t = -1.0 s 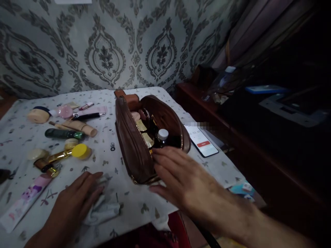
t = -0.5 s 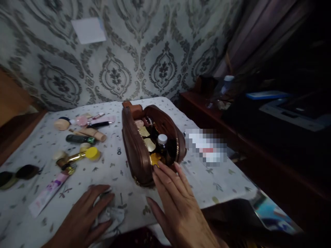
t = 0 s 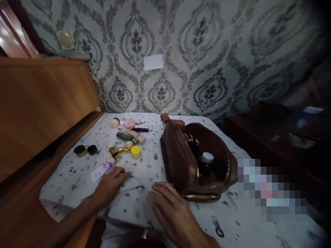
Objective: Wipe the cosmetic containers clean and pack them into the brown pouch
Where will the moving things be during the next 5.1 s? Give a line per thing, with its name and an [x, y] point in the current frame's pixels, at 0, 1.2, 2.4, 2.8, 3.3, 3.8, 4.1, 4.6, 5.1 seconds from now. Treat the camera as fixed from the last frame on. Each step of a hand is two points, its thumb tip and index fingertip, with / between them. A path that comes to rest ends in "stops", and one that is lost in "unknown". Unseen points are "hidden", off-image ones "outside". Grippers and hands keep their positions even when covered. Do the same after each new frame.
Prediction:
white wipe: [132, 183] [119, 173] hidden hidden hidden [121, 168] [113, 165] [136, 161] [107, 166]
dark green bottle: [127, 137] [127, 137] [132, 138] [131, 138] [129, 133] [127, 163] [127, 161] [110, 163] [119, 167]
pink and white tube: [103, 169] hidden [110, 161] [109, 164] stops
left hand: [119, 178]/[130, 174] [118, 180]/[117, 172] [123, 141]/[131, 135] [123, 143]/[129, 136] [120, 138]/[126, 131] [115, 167]/[128, 155] [114, 165]/[120, 156] [135, 160]/[137, 161] [110, 156]/[107, 165]
right hand: [158, 200]/[147, 197] [126, 173]/[123, 167] [135, 166]/[131, 163] [137, 165]/[133, 161] [137, 162]/[134, 158] [131, 162]/[131, 158] [131, 162]/[133, 160] [130, 166]/[130, 166] [128, 171]/[126, 167]

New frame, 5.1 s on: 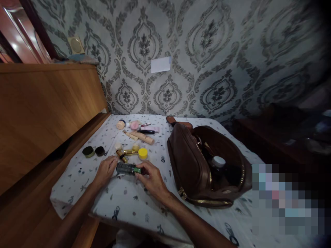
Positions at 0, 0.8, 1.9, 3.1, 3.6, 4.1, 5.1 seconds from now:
white wipe: [116, 168] [126, 162] [112, 177] [103, 181] [126, 176] [127, 178] [114, 174]
dark green bottle: [128, 169] [131, 170] [122, 177] [120, 177] [124, 179] [132, 181] [126, 177]
left hand: [118, 158]/[116, 166] [128, 161]/[128, 167] [111, 165]/[119, 166] [104, 187]/[105, 171] [123, 179]/[128, 173] [118, 181]/[126, 173] [115, 183]/[119, 170]
right hand: [138, 173]/[136, 170] [135, 173]/[136, 172] [130, 190]/[124, 179] [133, 184]/[132, 181] stops

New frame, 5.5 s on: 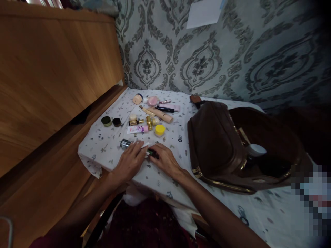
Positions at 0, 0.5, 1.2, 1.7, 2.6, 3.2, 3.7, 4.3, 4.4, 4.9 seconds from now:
white wipe: [146, 146] [122, 142] [147, 147] [121, 141] [144, 143] [130, 140] [144, 147] [124, 144] [128, 143] [148, 147]
dark green bottle: [139, 148] [140, 149] [137, 150] [139, 151] [147, 149] [142, 148] [147, 153] [140, 150] [142, 148] [150, 150]
left hand: [142, 154]/[148, 147] [122, 147]/[126, 140] [143, 154]/[150, 147] [122, 148]/[127, 141] [141, 145]/[145, 140] [129, 144]/[134, 139] [142, 146]/[144, 147] [124, 143]/[128, 139] [127, 142]/[131, 138] [146, 146]/[149, 142]

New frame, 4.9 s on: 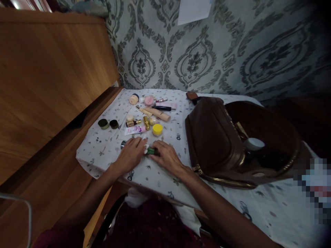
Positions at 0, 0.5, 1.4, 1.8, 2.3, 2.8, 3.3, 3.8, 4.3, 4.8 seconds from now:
white wipe: [146, 147] [122, 147] [122, 148] [124, 146] [146, 146] [121, 152] [144, 154] [117, 160] [138, 157] [117, 148]
dark green bottle: [148, 150] [139, 151] [138, 152] [141, 149] [151, 151] [140, 153] [151, 156] [138, 160] [142, 162] [136, 154]
left hand: [144, 147]/[147, 143] [121, 146]/[126, 141] [121, 148]/[125, 144] [123, 146]/[127, 141] [145, 147]/[149, 143] [120, 153]/[125, 144] [143, 154]/[147, 151] [116, 159]/[122, 154] [141, 155]/[141, 159] [121, 145]/[122, 145]
right hand: [151, 154]/[152, 152] [147, 154]/[148, 153] [149, 157]/[149, 151] [149, 155]/[149, 151] [151, 154]/[151, 150] [148, 157]/[150, 153] [148, 160]/[149, 156] [145, 165]/[147, 159] [144, 167]/[146, 160] [143, 160]/[148, 154]

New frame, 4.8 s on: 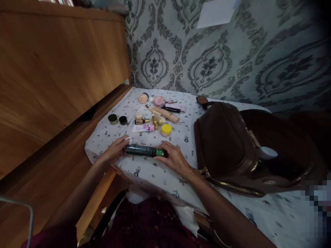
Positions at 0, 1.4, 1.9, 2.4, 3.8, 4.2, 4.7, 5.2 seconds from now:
white wipe: [127, 143] [143, 118] [135, 129] [152, 159] hidden hidden hidden hidden
dark green bottle: [145, 151] [157, 136] [154, 141] [162, 143] outside [281, 115] [241, 117] [236, 122]
left hand: [131, 140]/[131, 140] [141, 130]/[142, 128] [142, 129]/[139, 134] [161, 141]/[159, 153] [242, 149]/[264, 150] [238, 155]/[261, 152] [231, 156]/[262, 151] [228, 156]/[263, 150]
right hand: [153, 157]/[156, 152] [156, 152]/[157, 136] [158, 149]/[159, 138] [153, 149]/[155, 137] outside [277, 119]/[289, 101] [242, 128]/[237, 114] [237, 130]/[232, 123]

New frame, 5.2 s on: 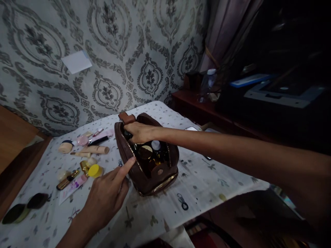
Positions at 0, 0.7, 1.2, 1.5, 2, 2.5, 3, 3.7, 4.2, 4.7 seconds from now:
white wipe: hidden hidden [93, 198] [78, 193] [96, 173] [81, 177] [79, 178] [83, 178] [82, 180] [83, 181]
small jar with yellow lid: [95, 171] [95, 171] [95, 171] [96, 170] [95, 175] [93, 180] [90, 180] [90, 174] stops
left hand: [124, 178]/[135, 158] [115, 185]/[121, 160] [85, 197]/[92, 189] [70, 181]/[73, 175] [96, 174]/[98, 167] [83, 173]/[89, 169] [81, 174]/[87, 168] [81, 174]/[88, 164] [73, 173]/[87, 164] [77, 172]/[90, 164]
right hand: [130, 142]/[127, 138] [133, 133]/[132, 136] [84, 206]/[85, 208] [98, 176]/[99, 165] [102, 174]/[96, 173] [92, 185]/[88, 178] [85, 189]/[85, 177] [83, 177]/[91, 167] [82, 177]/[91, 171] [85, 181]/[89, 171]

